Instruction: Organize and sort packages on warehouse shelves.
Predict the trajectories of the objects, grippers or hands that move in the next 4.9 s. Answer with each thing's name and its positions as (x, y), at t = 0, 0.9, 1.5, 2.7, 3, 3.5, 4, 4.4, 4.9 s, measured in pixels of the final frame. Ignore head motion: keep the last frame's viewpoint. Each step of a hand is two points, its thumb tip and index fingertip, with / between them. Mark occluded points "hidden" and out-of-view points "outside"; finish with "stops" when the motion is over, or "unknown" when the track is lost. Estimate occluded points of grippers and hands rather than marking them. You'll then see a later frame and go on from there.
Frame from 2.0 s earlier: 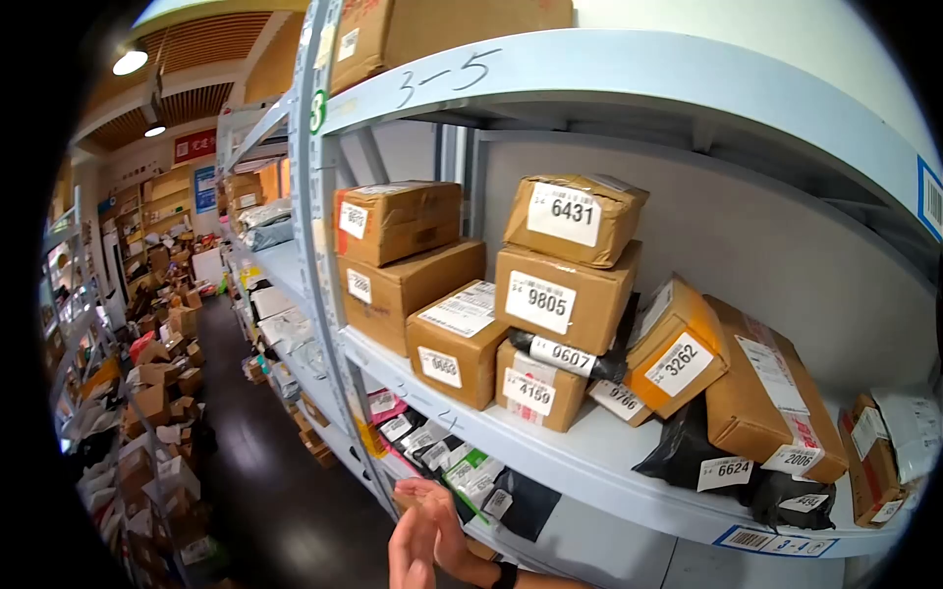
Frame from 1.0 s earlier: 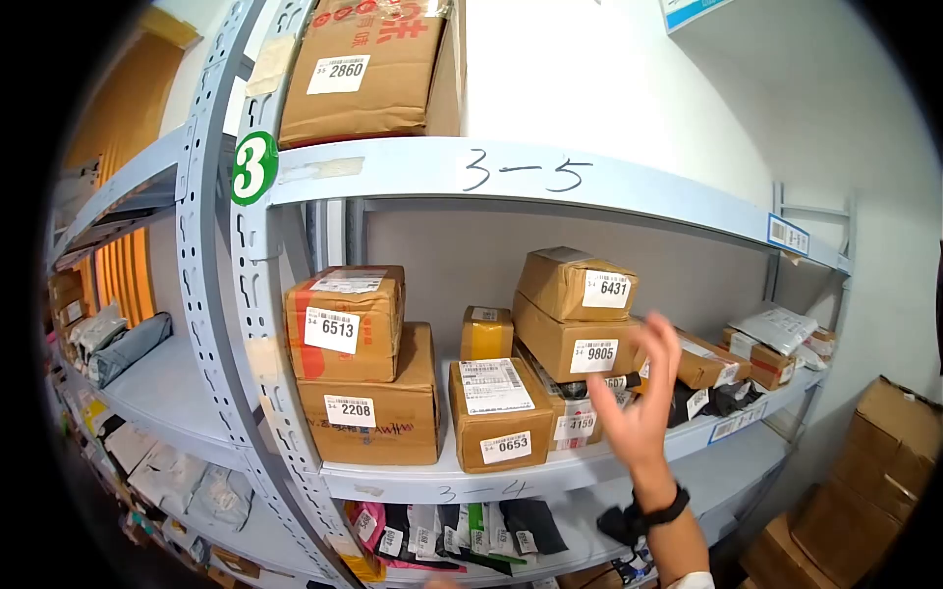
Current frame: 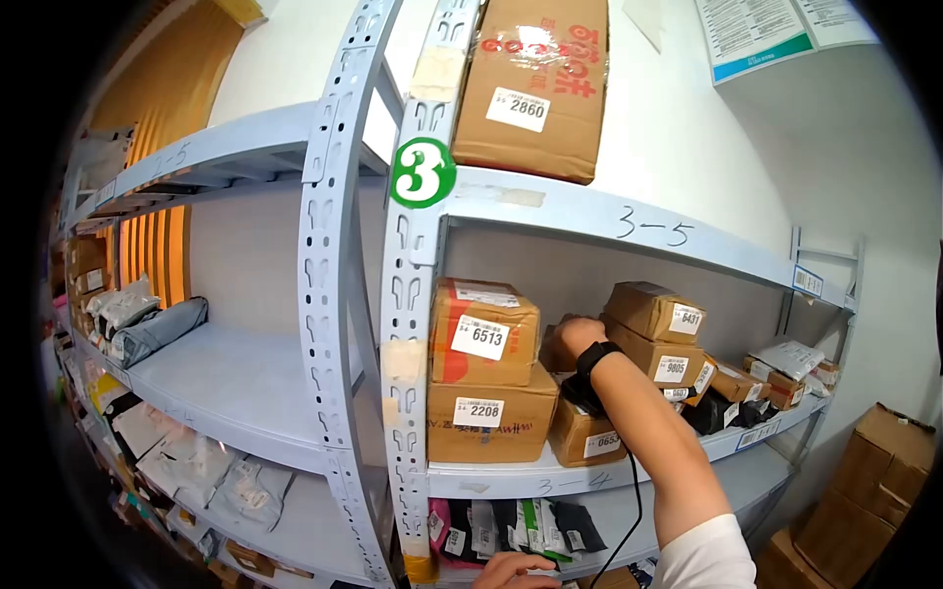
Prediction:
small cardboard box with yellow tape, labeled 9518: (556, 348) (587, 330) (635, 382) (639, 416) (752, 401) (785, 378) (770, 375) (778, 393) (778, 393)
left hand: outside/(553, 584) (589, 540)/(584, 506) (663, 427)/(601, 378) (662, 467)/(686, 455) (641, 486)/(663, 466) (682, 477)/(704, 452) (658, 444)/(669, 414) (664, 391)/(614, 335) (667, 383)/(628, 311)
right hand: (548, 340)/(563, 334) (601, 369)/(605, 308) (646, 450)/(681, 349) (680, 468)/(702, 375) (760, 447)/(810, 396) (796, 406)/(811, 372) (785, 389)/(782, 379) (694, 362)/(705, 307) (669, 349)/(680, 294)

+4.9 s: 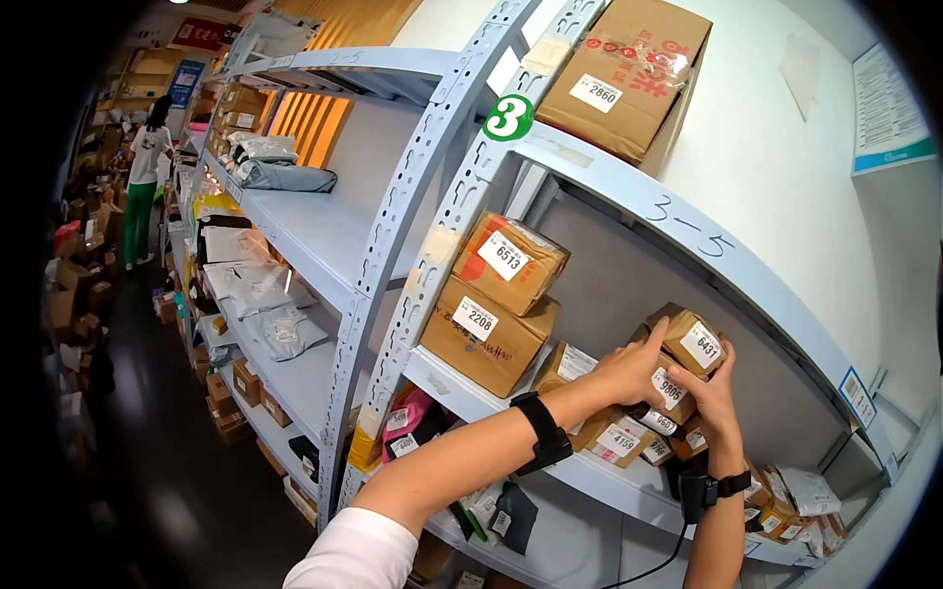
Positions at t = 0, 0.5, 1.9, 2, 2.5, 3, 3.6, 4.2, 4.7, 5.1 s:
crumpled cardboard box labeled 6431: (688, 340) (644, 306) (624, 314) (628, 317) (641, 292) (631, 266) (622, 312) (608, 306) (589, 239) (543, 212)
cardboard box labeled 9805: (666, 386) (618, 356) (595, 351) stops
cardboard box labeled 0653: (567, 380) (567, 380) (564, 405) (560, 406) (558, 398) stops
left hand: (659, 402)/(657, 314) (598, 372)/(600, 284) (624, 344)/(629, 285) (635, 343)/(628, 285) (645, 320)/(655, 269) (614, 280)/(617, 221) (604, 337)/(625, 273) (510, 297)/(550, 229) (506, 291)/(524, 214) (500, 243)/(504, 184)
right hand: (673, 363)/(718, 330) (609, 347)/(670, 299) (569, 436)/(606, 399) (562, 434)/(602, 399) (546, 404)/(588, 374) (546, 406)/(595, 380) (617, 357)/(654, 299) (609, 337)/(635, 284) (582, 268)/(612, 226) (538, 224)/(589, 207)

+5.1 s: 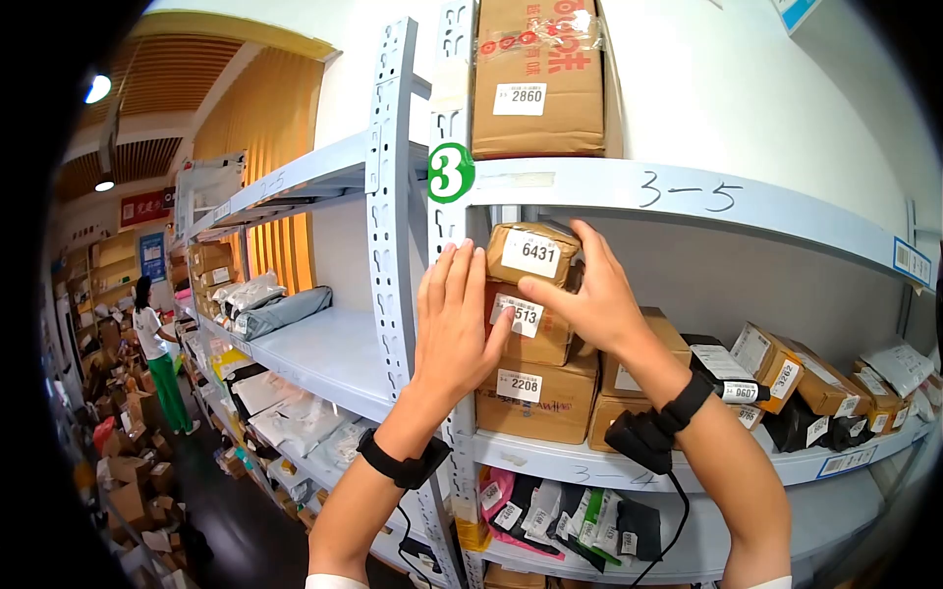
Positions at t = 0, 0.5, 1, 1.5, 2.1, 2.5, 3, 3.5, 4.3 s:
long cardboard box labeled 4159: (717, 420) (717, 420) (717, 420) (717, 420) (725, 387) (734, 388) (733, 465) (704, 548) (700, 555)
black plastic parcel labeled 0607: (723, 370) (723, 370) (723, 370) (713, 367) (736, 342) (734, 327) (702, 358) (696, 399) (695, 401)
left hand: (506, 307)/(479, 247) (480, 309)/(473, 254) (555, 349)/(570, 308) (680, 388)/(693, 346) (743, 418)/(730, 371) (738, 430)/(741, 399) (705, 544)/(714, 505) outside/(636, 569) outside/(628, 527)
right hand: (534, 272)/(576, 223) (535, 253)/(557, 220) (704, 293)/(702, 301) (712, 400)/(723, 365) (752, 356)/(759, 333) (762, 347)/(767, 328) (736, 375)/(737, 349) (724, 443)/(715, 414) outside/(744, 529)

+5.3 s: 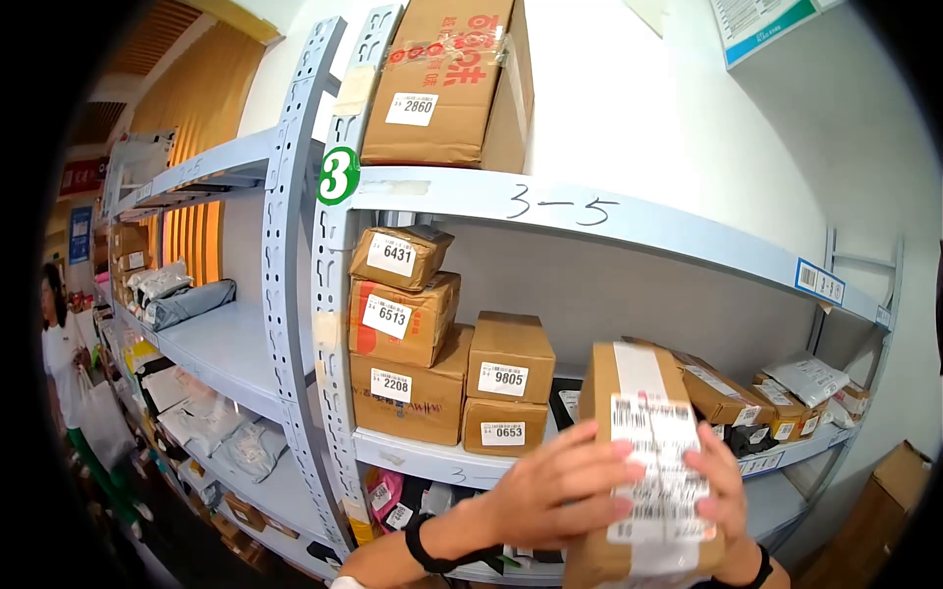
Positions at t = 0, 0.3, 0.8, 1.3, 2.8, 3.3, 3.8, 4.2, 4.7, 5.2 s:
cardboard box labeled 9805: (510, 361) (510, 361) (510, 361) (510, 361) (506, 354) (503, 357) (501, 364) (517, 353) (541, 398) (397, 489)
long cardboard box labeled 4159: (645, 459) (614, 356) (536, 307) (529, 314) (506, 297) (503, 303) (500, 302) (549, 295) (593, 298) (506, 357)
left hand: (602, 505)/(632, 478) (522, 396)/(498, 330) (509, 396)/(458, 330) (547, 390)/(479, 318) (558, 394)/(537, 351) (548, 394)/(538, 357) (544, 395)/(501, 349) (561, 380)/(527, 325) (552, 442)/(561, 367) outside/(235, 490)
right hand: (648, 516)/(691, 471) (613, 385)/(655, 321) (553, 324)/(561, 263) (542, 347)/(548, 276) (510, 303)/(537, 270) (491, 302)/(527, 276) (489, 301)/(524, 279) (589, 267)/(594, 270) (625, 269)/(642, 255) (506, 372)/(527, 338)

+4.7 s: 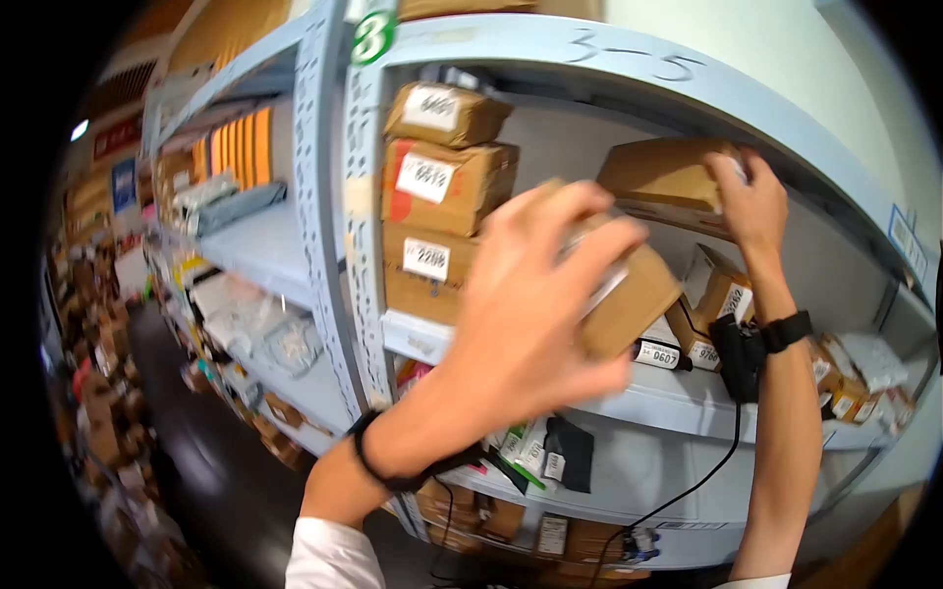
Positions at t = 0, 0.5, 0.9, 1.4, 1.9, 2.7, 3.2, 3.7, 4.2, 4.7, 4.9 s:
cardboard box labeled 9805: (597, 272) (392, 380) (385, 407) (460, 429) (714, 405) (819, 291) (875, 322) (850, 348) stops
cardboard box labeled 0653: (535, 321) (535, 321) (535, 321) (535, 321) (535, 321) (535, 321) (535, 321) (535, 321) (502, 370) (464, 422) (363, 464)
long cardboard box labeled 4159: (670, 186) (593, 233) (579, 228) (720, 280) hidden (898, 486) (895, 495) (891, 469) (869, 423) (788, 316) (660, 276)
left hand: (604, 342)/(627, 231) (279, 531)/(190, 363) (291, 513)/(239, 375) (355, 540)/(299, 408) (640, 542)/(657, 384) (828, 332)/(850, 284) (882, 364)/(901, 321) (760, 344)/(764, 284) unknown
right hand: (709, 152)/(728, 147) (558, 248)/(589, 214) (550, 287)/(547, 205) (713, 374)/(773, 285) unknown

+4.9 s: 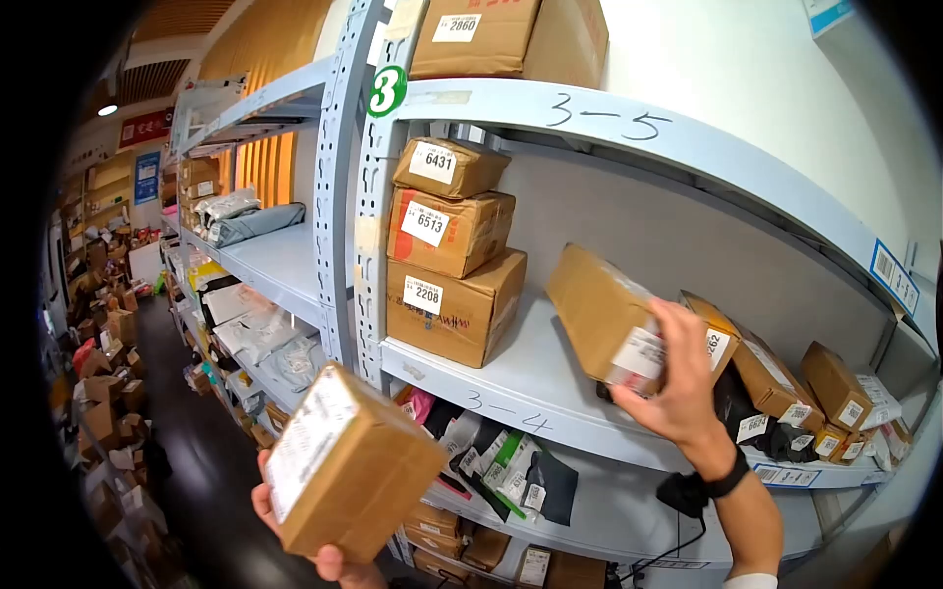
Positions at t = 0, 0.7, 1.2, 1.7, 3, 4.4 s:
cardboard box labeled 0653: (351, 468) (323, 424) (375, 393) (572, 285) (554, 282) (554, 282)
long cardboard box labeled 4159: (611, 320) (534, 329) (532, 331) hidden (525, 356) (525, 356)
cardboard box with orange tape, labeled 3262: (710, 333) (710, 333) (710, 333) (710, 333) (698, 339) (626, 340)
left hand: (322, 547)/(259, 468) (263, 469)/(243, 401) (327, 442)/(293, 349) (565, 304)/(540, 244) (525, 358)/(528, 312) (592, 431)/(600, 371)
right hand: (624, 377)/(655, 300) (527, 371)/(541, 321) (537, 364)/(559, 312) (555, 343)/(615, 258) (688, 340)/(722, 318) (680, 335)/(690, 350)

